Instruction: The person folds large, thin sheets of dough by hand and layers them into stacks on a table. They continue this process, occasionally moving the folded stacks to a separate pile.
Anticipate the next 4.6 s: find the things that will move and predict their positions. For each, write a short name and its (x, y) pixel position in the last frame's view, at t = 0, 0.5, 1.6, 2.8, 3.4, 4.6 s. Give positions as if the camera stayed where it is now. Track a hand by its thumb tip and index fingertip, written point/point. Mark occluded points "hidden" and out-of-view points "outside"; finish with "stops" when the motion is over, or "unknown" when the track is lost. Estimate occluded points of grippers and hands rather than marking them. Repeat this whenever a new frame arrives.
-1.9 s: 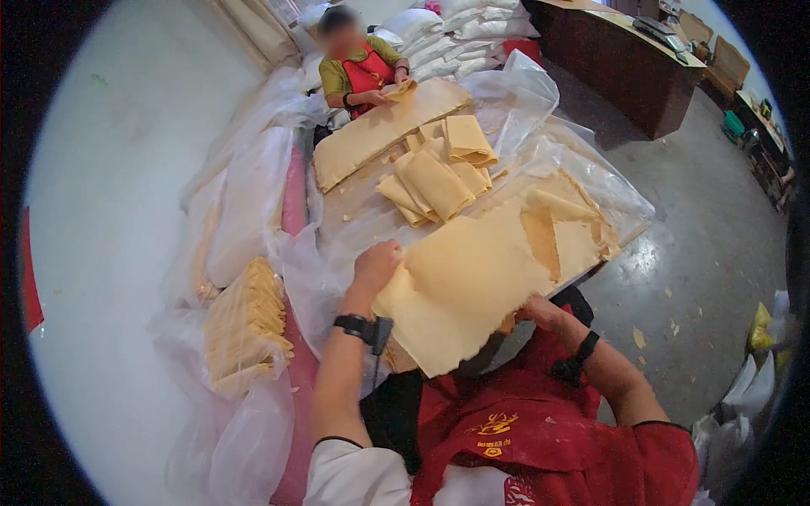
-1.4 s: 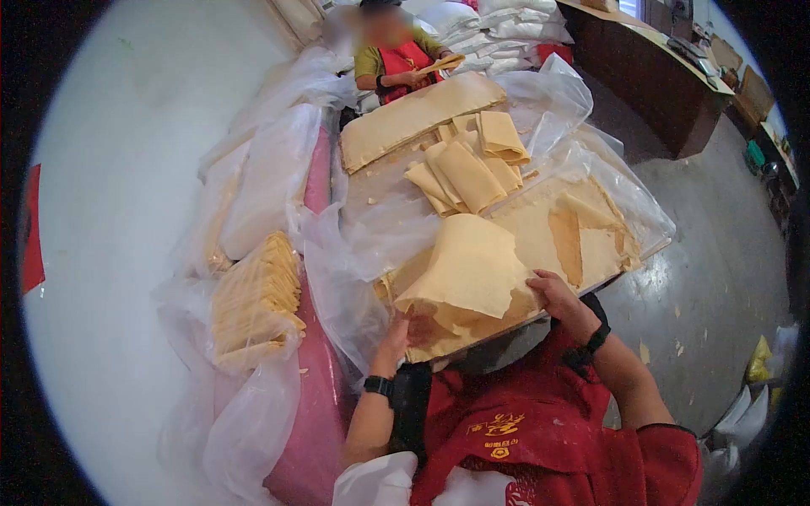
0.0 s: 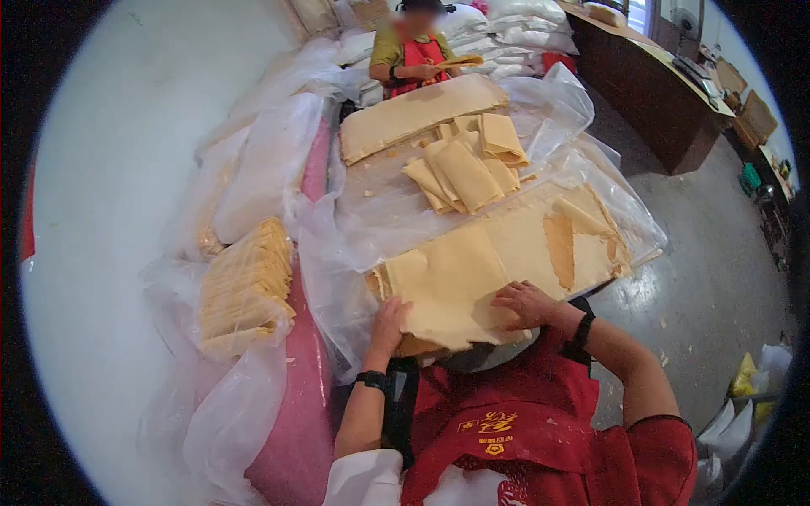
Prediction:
yellow dough sheet with ragged edge: (449, 288) (447, 296) (455, 309) (439, 265) (432, 198) (432, 198)
torn yellow dough sheet: (519, 253) (519, 253) (519, 253) (519, 253) (519, 253) (485, 285)
left hand: (407, 322)/(409, 304) (433, 353)/(436, 332) (424, 314)/(419, 312) (393, 293)/(371, 277) (401, 326)/(386, 310) (412, 343)/(419, 338)
right hand: (509, 327)/(494, 304) (520, 312)/(505, 301) (499, 286)/(503, 281) (482, 256)/(487, 254) (501, 316)/(501, 289) (438, 371)/(436, 344)

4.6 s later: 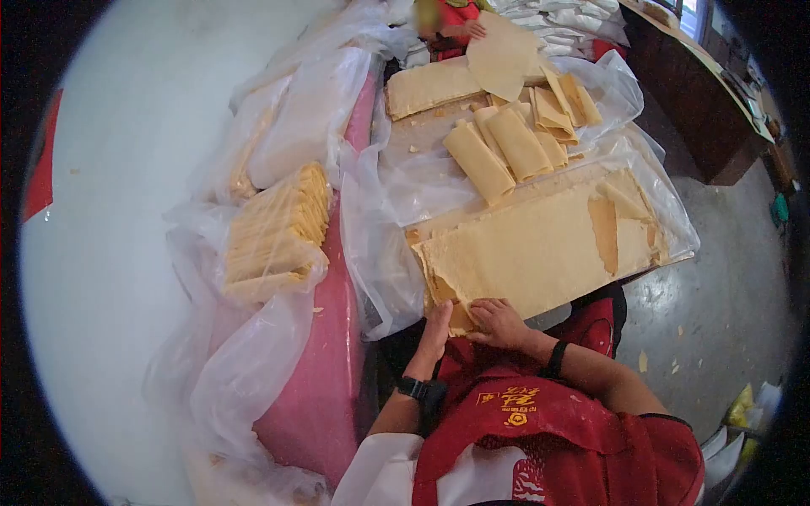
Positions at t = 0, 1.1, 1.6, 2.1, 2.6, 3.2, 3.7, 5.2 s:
torn yellow dough sheet: (532, 253) (610, 229) (621, 217) (658, 181) (615, 216) (596, 219) (542, 241) (497, 268)
small dough scrap: hidden hidden hidden hidden (676, 195) (676, 195) (676, 192) (493, 268)
left hand: (449, 304)/(455, 300) (565, 280)/(573, 255) (541, 236)/(525, 219) (555, 269)/(556, 240) (555, 241)/(556, 244) (540, 242)/(536, 229) (506, 283)/(501, 251) (501, 324)/(502, 308)
right hand: (472, 337)/(473, 308) (637, 253)/(650, 252) (566, 299)/(581, 263) (688, 195)/(681, 195) (576, 272)/(571, 259) (635, 245)/(639, 226) (666, 201)/(672, 188) (579, 264)/(567, 270)

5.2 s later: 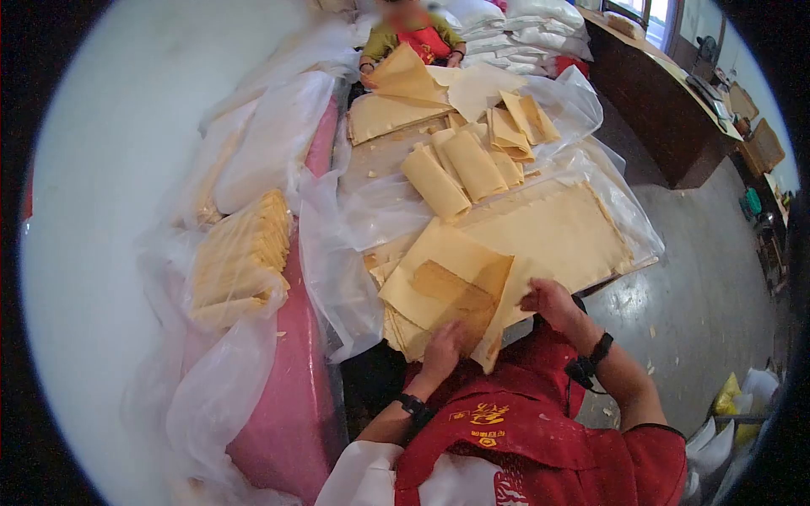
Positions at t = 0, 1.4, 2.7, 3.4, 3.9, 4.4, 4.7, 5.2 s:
torn yellow dough sheet: (452, 288) (454, 302) (445, 191) (458, 181) stops
folded yellow dough bundle: (534, 119) (534, 119) (534, 119) (532, 119) (537, 134) (538, 138) (549, 151) (465, 200)
left hand: (460, 342)/(461, 327) (415, 307)/(416, 303) (434, 276)/(416, 248) (453, 271)/(443, 251) (450, 275)/(442, 252) (452, 272)/(441, 250) (450, 273)/(441, 252) (457, 212)/(451, 204)
right hand: (534, 280)/(522, 286) (493, 278)/(500, 280) (481, 192)/(486, 193) (530, 128)/(534, 131) (557, 150)/(554, 132) (539, 157)/(556, 131) (552, 160)/(565, 154) (498, 221)/(495, 211)

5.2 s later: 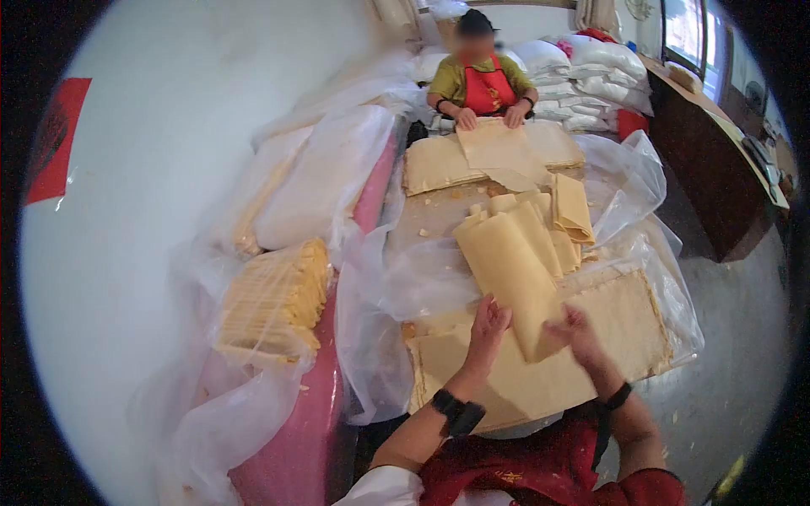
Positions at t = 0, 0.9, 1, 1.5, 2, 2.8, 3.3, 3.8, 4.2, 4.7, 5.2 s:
folded yellow dough bundle: (516, 288) (451, 264) stops
long yellow dough sheet: (544, 364) (544, 364) (544, 364) (544, 364) (544, 364) (534, 361) (504, 355) (573, 333) (594, 340) (603, 335) (590, 328)
left hand: (507, 311)/(501, 297) (453, 290)/(440, 270) (480, 309)/(474, 297) (516, 423)/(508, 418) (415, 429)/(408, 426) (436, 421)/(438, 415) (427, 420)/(417, 407) (524, 393)/(532, 365) (558, 371)/(562, 344) (546, 331)/(548, 304) (540, 345)/(538, 345)
right hand: (548, 325)/(546, 311) (483, 342)/(481, 318) (489, 353)/(487, 327) (480, 422)/(480, 399) (467, 433)/(470, 409) (454, 422)/(461, 411) (552, 358)/(543, 359) (634, 363)/(630, 361) (642, 361)/(644, 359) (556, 406)/(570, 376) (588, 375)/(586, 376)

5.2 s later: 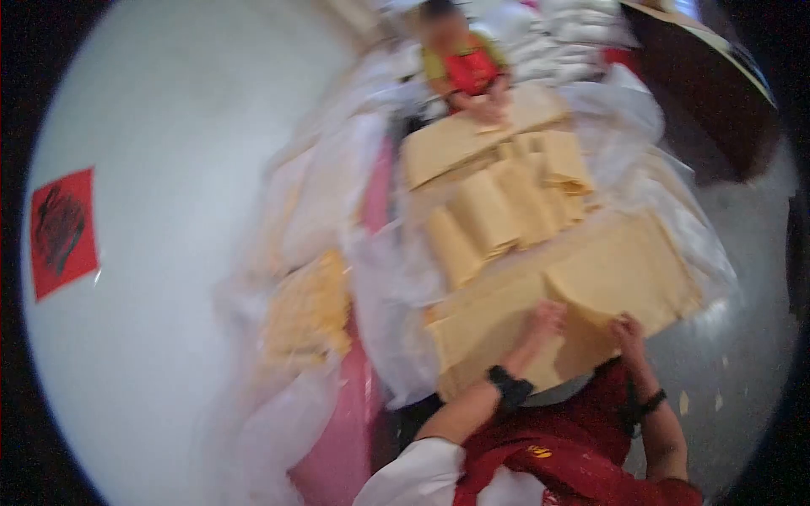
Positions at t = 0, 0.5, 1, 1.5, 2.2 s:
long yellow dough sheet: (607, 278) (627, 282) (575, 295) (540, 331) (505, 335)
left hand: (553, 305)/(554, 305) (595, 284)/(599, 282) (518, 314)/(520, 304) (497, 337)/(477, 311) (485, 373)/(469, 362)
right hand: (609, 328)/(607, 329) (592, 340)/(592, 317) (657, 261)/(663, 249) (600, 347)/(603, 347) (536, 365)/(522, 345)

